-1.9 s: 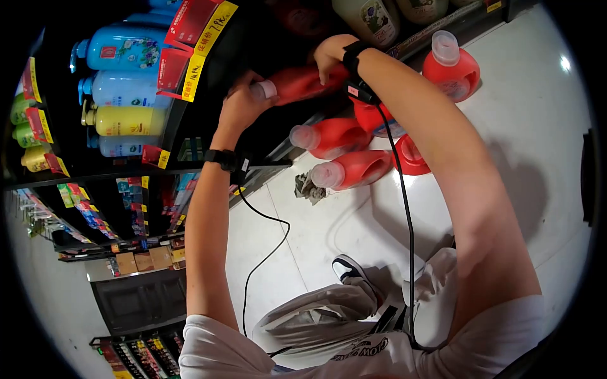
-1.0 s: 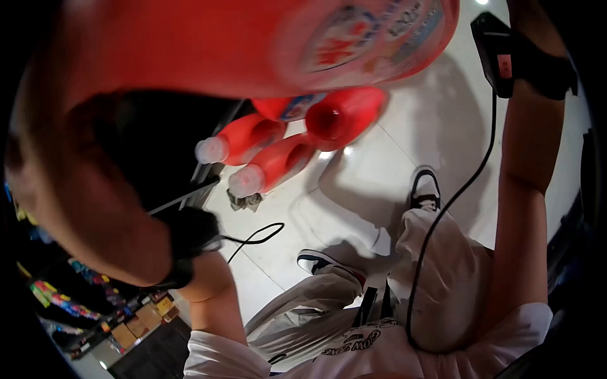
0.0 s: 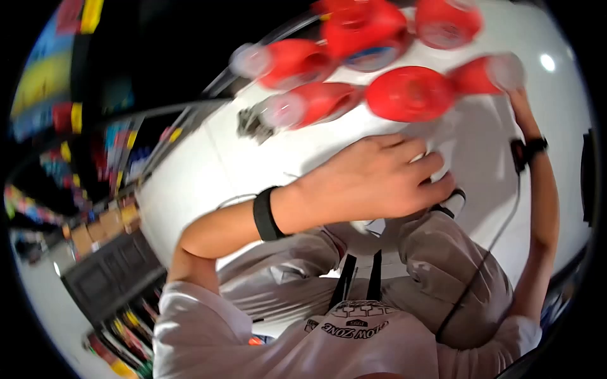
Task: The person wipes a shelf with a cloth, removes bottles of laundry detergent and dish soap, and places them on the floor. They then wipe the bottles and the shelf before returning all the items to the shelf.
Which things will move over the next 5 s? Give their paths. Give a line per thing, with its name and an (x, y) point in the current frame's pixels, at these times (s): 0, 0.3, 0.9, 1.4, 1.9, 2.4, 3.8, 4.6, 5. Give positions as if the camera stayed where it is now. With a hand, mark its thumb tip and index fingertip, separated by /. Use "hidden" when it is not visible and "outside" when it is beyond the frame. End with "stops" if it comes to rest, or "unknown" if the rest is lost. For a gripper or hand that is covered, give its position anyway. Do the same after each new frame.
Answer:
red detergent bottle with clear cap: (479, 76) (502, 102) (494, 109) stops
red detergent bottle with clear cap: (318, 103) (318, 103) (318, 103) (323, 97) (296, 111) (284, 104) (323, 107) (275, 116) (269, 117)
gray cleaning cloth: (253, 123) (253, 123) (254, 107) (249, 126) (248, 124) (316, 123) (263, 116) (252, 97) (284, 78)
left hand: (399, 182)/(421, 176) (272, 143)/(278, 133) (245, 121)/(243, 101) (237, 143)/(230, 116) (270, 151)/(260, 122) (322, 154)/(337, 141) (255, 121)/(248, 96) (230, 116)/(232, 100) (277, 100)/(249, 77)
right hand: (515, 94)/(511, 80) (507, 120)/(514, 109) (389, 167)/(386, 154) (331, 113)/(345, 70) (296, 129)/(308, 98) (342, 153)/(338, 134) (313, 117)/(312, 105) (292, 148)/(284, 128) (370, 148)/(362, 138)

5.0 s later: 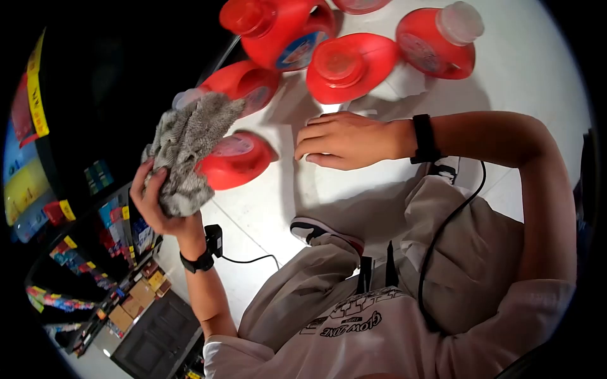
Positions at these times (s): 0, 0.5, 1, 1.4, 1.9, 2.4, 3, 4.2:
red detergent bottle with clear cap: (436, 43) (436, 43) (424, 34) (415, 36) (407, 35) (403, 33) (405, 54) (405, 54)
red detergent bottle with clear cap: (234, 159) (234, 159) (234, 159) (234, 159) (234, 159) (234, 159) (234, 159) (224, 179)
gray cleaning cloth: (190, 147) (351, 64) (380, 75) (450, 80) (447, 77) (442, 67) (361, 144) (201, 147)
left hand: (196, 169)/(155, 170) (355, 87)/(371, 66) (428, 135)/(444, 149) (450, 96)/(457, 88) (445, 97)/(451, 87) (425, 106)/(432, 94) (338, 176)/(352, 169) (190, 181)/(164, 167)
right hand: (311, 160)/(299, 154) (421, 108)/(422, 102) (463, 67)/(446, 56) (447, 105)/(440, 79) (448, 90)/(439, 71) (443, 37)/(434, 27) (398, 122)/(375, 104) (261, 192)/(235, 158)

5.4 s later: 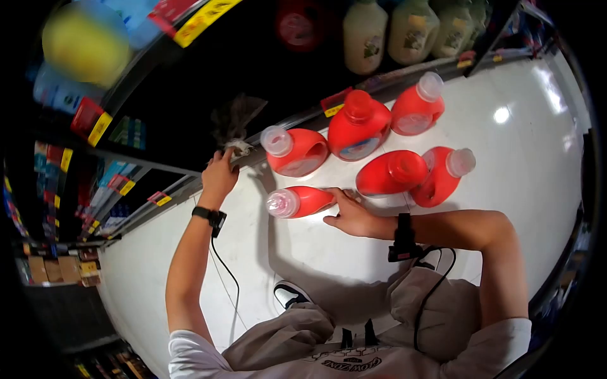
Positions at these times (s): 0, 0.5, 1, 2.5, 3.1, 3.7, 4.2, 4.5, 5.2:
red detergent bottle with clear cap: (300, 24) (300, 24) (300, 24) (267, 76) (249, 95) (172, 176) (293, 269) (324, 236) (338, 229)
gray cleaning cloth: (236, 125) (229, 136) stops
left hand: (233, 171)/(228, 147) (205, 128)/(200, 112) (275, 37)/(267, 14) (252, 81)/(239, 59) (217, 133)/(198, 117) (138, 236)/(120, 221) (249, 303)/(240, 277) (302, 267)/(318, 264) (323, 245)/(337, 228)
right hand: (325, 217)/(325, 189) (353, 226)/(342, 215) (440, 120)/(433, 108) (313, 90)/(305, 67) (247, 103)/(249, 80) (149, 188)/(138, 173) (315, 285)/(303, 262) (353, 265)/(349, 249) (355, 231)/(346, 214)

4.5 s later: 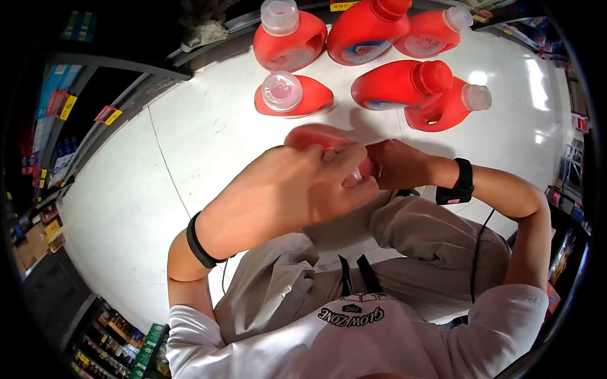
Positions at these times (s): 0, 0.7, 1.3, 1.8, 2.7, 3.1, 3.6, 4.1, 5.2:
red detergent bottle with clear cap: (322, 144) (341, 132) (334, 135) (350, 162) (355, 152) stops
left hand: (329, 182)/(356, 177) (337, 154)/(358, 132) (335, 159)/(352, 137) (374, 182)/(386, 171) (421, 292)/(420, 249) outside outside outside (551, 303)/(548, 284)
right hand: (367, 183)/(360, 162) (355, 143)/(347, 121) (360, 136)/(348, 128) (370, 176)/(360, 167) (490, 221)/(482, 213) (494, 303)/(489, 301) (530, 328)/(526, 323) (553, 283)/(548, 280) unknown

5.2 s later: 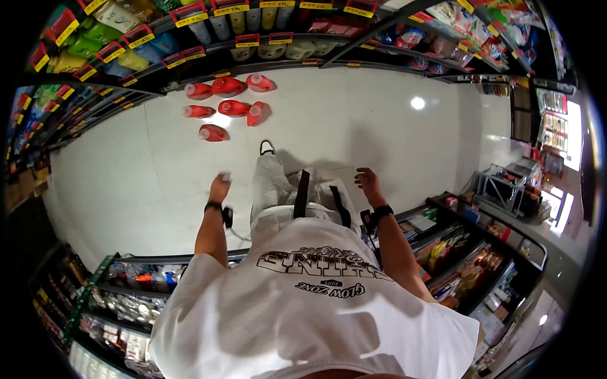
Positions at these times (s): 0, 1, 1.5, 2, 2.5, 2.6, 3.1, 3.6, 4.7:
pale green dish soap jug: (299, 53) (299, 53) (299, 53) (295, 58) (287, 62) (286, 60) (288, 75) (286, 89) (290, 90)
left hand: (233, 168)/(233, 162) (309, 113)/(308, 109) (300, 81)/(299, 78) (299, 85)/(297, 83) (290, 79)/(290, 76) (287, 79)/(286, 74) (293, 79)/(280, 70) (288, 84)/(278, 78) (288, 85)/(280, 73)
right hand: (358, 173)/(355, 167) (335, 77)/(333, 72) (304, 57)/(309, 46) (305, 59)/(308, 50) (305, 64)/(306, 59) (305, 64)/(306, 59) (302, 72)/(302, 67) (295, 88)/(295, 84) (285, 58)/(285, 53)

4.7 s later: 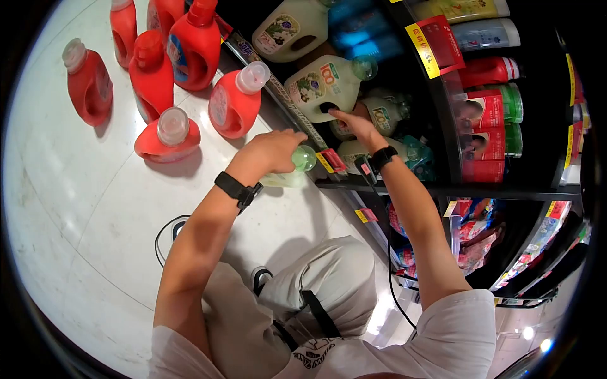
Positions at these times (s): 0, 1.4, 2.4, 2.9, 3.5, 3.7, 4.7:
pale green dish soap jug: (324, 87) (250, 174) (242, 150) (241, 148) (243, 146) (240, 146) (249, 150)
pale green dish soap jug: (292, 28) (292, 28) (288, 28) (296, 48) (337, 108) (338, 129) (324, 178)
left hand: (293, 156)/(303, 120) (253, 162)/(245, 127) (242, 145)/(240, 125) (243, 146)/(240, 123) (244, 147)/(242, 122) stops
right hand: (329, 111)/(334, 105) (258, 196)/(255, 177) (301, 35)/(304, 31) (302, 60)/(307, 70) (352, 136)/(355, 127) (352, 152)/(354, 142) (340, 191)/(341, 184)

